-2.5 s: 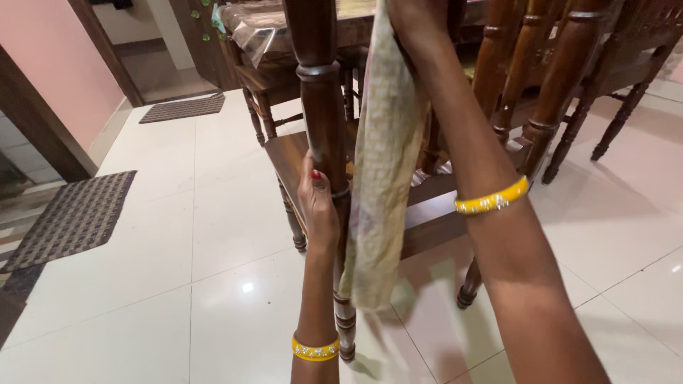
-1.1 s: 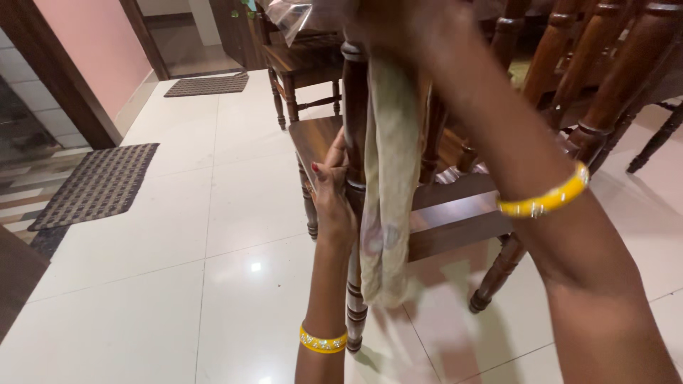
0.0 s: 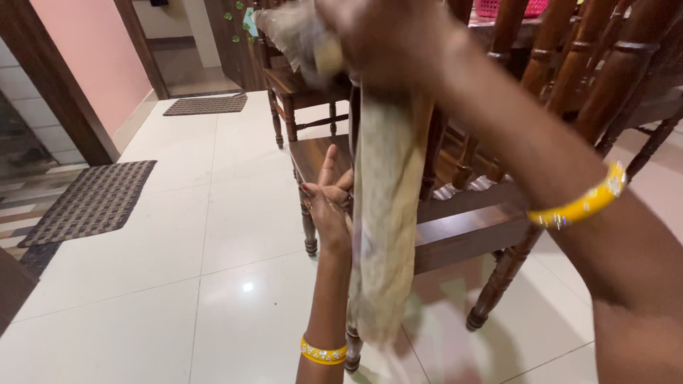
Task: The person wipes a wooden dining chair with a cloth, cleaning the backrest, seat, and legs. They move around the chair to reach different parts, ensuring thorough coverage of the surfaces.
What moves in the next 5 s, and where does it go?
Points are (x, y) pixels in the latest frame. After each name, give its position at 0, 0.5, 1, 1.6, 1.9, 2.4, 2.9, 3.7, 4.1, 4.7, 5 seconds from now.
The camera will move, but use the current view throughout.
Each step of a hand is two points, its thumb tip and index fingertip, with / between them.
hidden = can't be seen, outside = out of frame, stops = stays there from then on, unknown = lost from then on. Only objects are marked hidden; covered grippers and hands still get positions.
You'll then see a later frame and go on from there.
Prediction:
beige and purple patterned cloth: (384, 160) (370, 252) (377, 218) (378, 258) (401, 257) (388, 264) (442, 250) (476, 260) (472, 240) (501, 245) (496, 238)
dark wooden dining chair: (427, 176) (409, 173) (415, 180) (407, 179) (403, 169) (406, 177) (401, 179) (409, 178) (411, 182) (426, 180) (426, 180)
left hand: (301, 182)/(331, 150) (287, 185)/(329, 148) (301, 189)/(310, 150) (317, 182)/(329, 145) (332, 180)/(348, 147) (344, 180)/(345, 151) (349, 177)/(348, 152) (349, 177)/(345, 153) (347, 185)/(341, 158) (408, 211)/(388, 181) (444, 212)/(404, 168)
right hand: (324, 73)/(339, 67) (345, 211)/(337, 202) (392, 68)/(387, 53) (384, 209)/(384, 193) (394, 213)/(383, 193) (396, 227)/(391, 203) (431, 201)/(445, 168) (470, 196)/(489, 179) (457, 203)/(458, 202) (514, 163)/(519, 150) (472, 193)/(484, 185)

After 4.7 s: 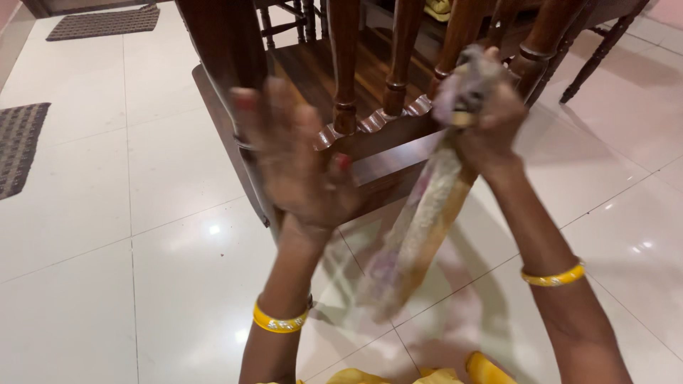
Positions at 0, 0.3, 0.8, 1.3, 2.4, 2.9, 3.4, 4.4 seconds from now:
beige and purple patterned cloth: (443, 171) (438, 164) (463, 167) (478, 162) (424, 183) (526, 130) (552, 90) (501, 119)
left hand: (339, 137)/(306, 96) (384, 138)/(332, 82) (372, 139)/(347, 74) (371, 134)/(348, 77) (370, 135)/(347, 72) (371, 148)/(344, 81) (371, 140)/(351, 71) (378, 143)/(355, 68)
right hand: (460, 78)/(466, 61) (416, 116)/(428, 106) (481, 96)/(483, 99) (474, 112)/(474, 104) (418, 163)/(440, 129) outside outside outside

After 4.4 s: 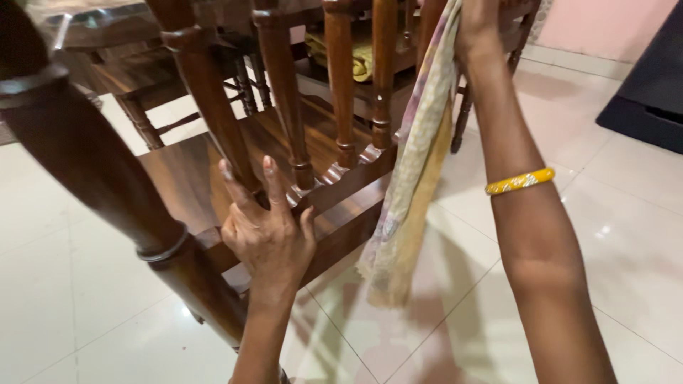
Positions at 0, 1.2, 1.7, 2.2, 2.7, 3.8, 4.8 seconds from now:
beige and purple patterned cloth: (418, 155) (411, 178) (345, 232) (323, 248) (382, 220) (380, 254) (380, 245)
left hand: (310, 209)/(263, 158) (306, 200)/(253, 172) (302, 209)/(231, 179) (305, 208)/(234, 175) (228, 235)/(204, 214) (198, 236)/(138, 194) (200, 217)/(146, 195)
right hand: outside (404, 148)/(409, 137) (344, 183)/(359, 163) (313, 207)/(326, 181) (370, 200)/(377, 178) (366, 186)/(363, 181) (385, 200)/(376, 194)

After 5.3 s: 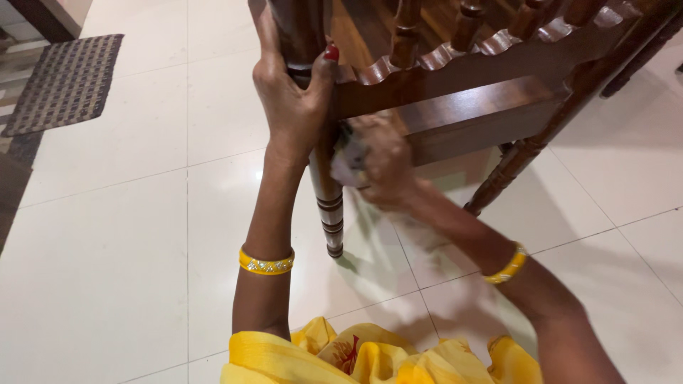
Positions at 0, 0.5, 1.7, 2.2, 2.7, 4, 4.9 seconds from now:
beige and purple patterned cloth: (354, 165) (438, 179) (460, 190) (442, 191) (353, 196) (518, 162) (522, 196)
dark wooden dining chair: (427, 48) (428, 40) (424, 50) (418, 57) (398, 58) (410, 55) (437, 71)
left hand: (332, 45)/outside (321, 46)/(276, 2) (319, 58)/(281, 17) (320, 57)/(267, 11) (326, 65)/(277, 5) (419, 114)/(382, 59) (508, 123)/(491, 55)
right hand: (345, 173)/(360, 130) (469, 127)/(480, 104) (498, 145)/(503, 126) (430, 177)/(437, 150) (349, 203)/(352, 185) (564, 81)/(573, 61) (530, 159)/(528, 136)

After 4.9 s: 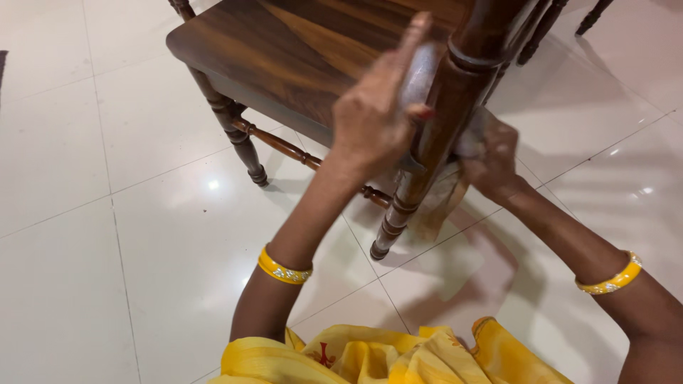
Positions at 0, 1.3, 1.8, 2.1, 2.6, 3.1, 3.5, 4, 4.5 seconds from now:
beige and purple patterned cloth: (457, 171) (502, 143) (523, 135) (510, 124) (493, 128) (534, 125) (419, 162) (401, 161) (366, 151)
dark wooden dining chair: (357, 59) (365, 50) (371, 66) (358, 70) (343, 70) (329, 73) (329, 73) (329, 73) (322, 51)
left hand: (432, 104)/(407, 37) (248, 104)/(266, 100) (262, 139)/(281, 127) (256, 142)/(273, 129) (260, 142)/(260, 134) (351, 176)/(354, 180) (264, 91)/(266, 80) (136, 99)/(105, 89) (139, 110)/(146, 100)
right hand: (459, 134)/(453, 112) (464, 118)/(479, 91) (512, 114)/(527, 83) (501, 102)/(511, 70) (500, 87)/(514, 69) (568, 85)/(574, 74) (427, 86)/(444, 49) (385, 134)/(399, 86) (301, 88)/(309, 69)

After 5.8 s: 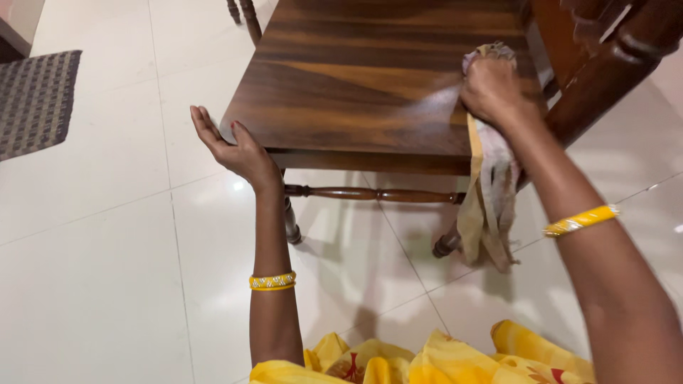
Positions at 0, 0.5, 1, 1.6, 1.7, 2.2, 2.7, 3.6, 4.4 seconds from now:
beige and purple patterned cloth: (489, 155) (462, 139) (390, 162) (344, 184) (363, 183) (471, 217) (392, 203) (332, 224) (336, 234)
dark wooden dining chair: (395, 80) (395, 80) (395, 80) (395, 80) (395, 80) (395, 80) (395, 80) (395, 80) (368, 113)
left hand: (234, 124)/(190, 106) (235, 116)/(190, 105) (224, 118)/(185, 104) (202, 123)/(161, 117) (210, 117)/(161, 114) (255, 115)/(206, 95) (202, 126)/(174, 98) (190, 122)/(150, 114) (224, 127)/(197, 108)
right hand: (481, 81)/(475, 89) (406, 38)/(421, 41) (250, 69)/(259, 76) (342, 165)/(302, 153) (385, 169)/(351, 149) (506, 179)/(493, 149) (368, 161)/(359, 145) (369, 178)/(341, 164) (263, 188)/(247, 170)

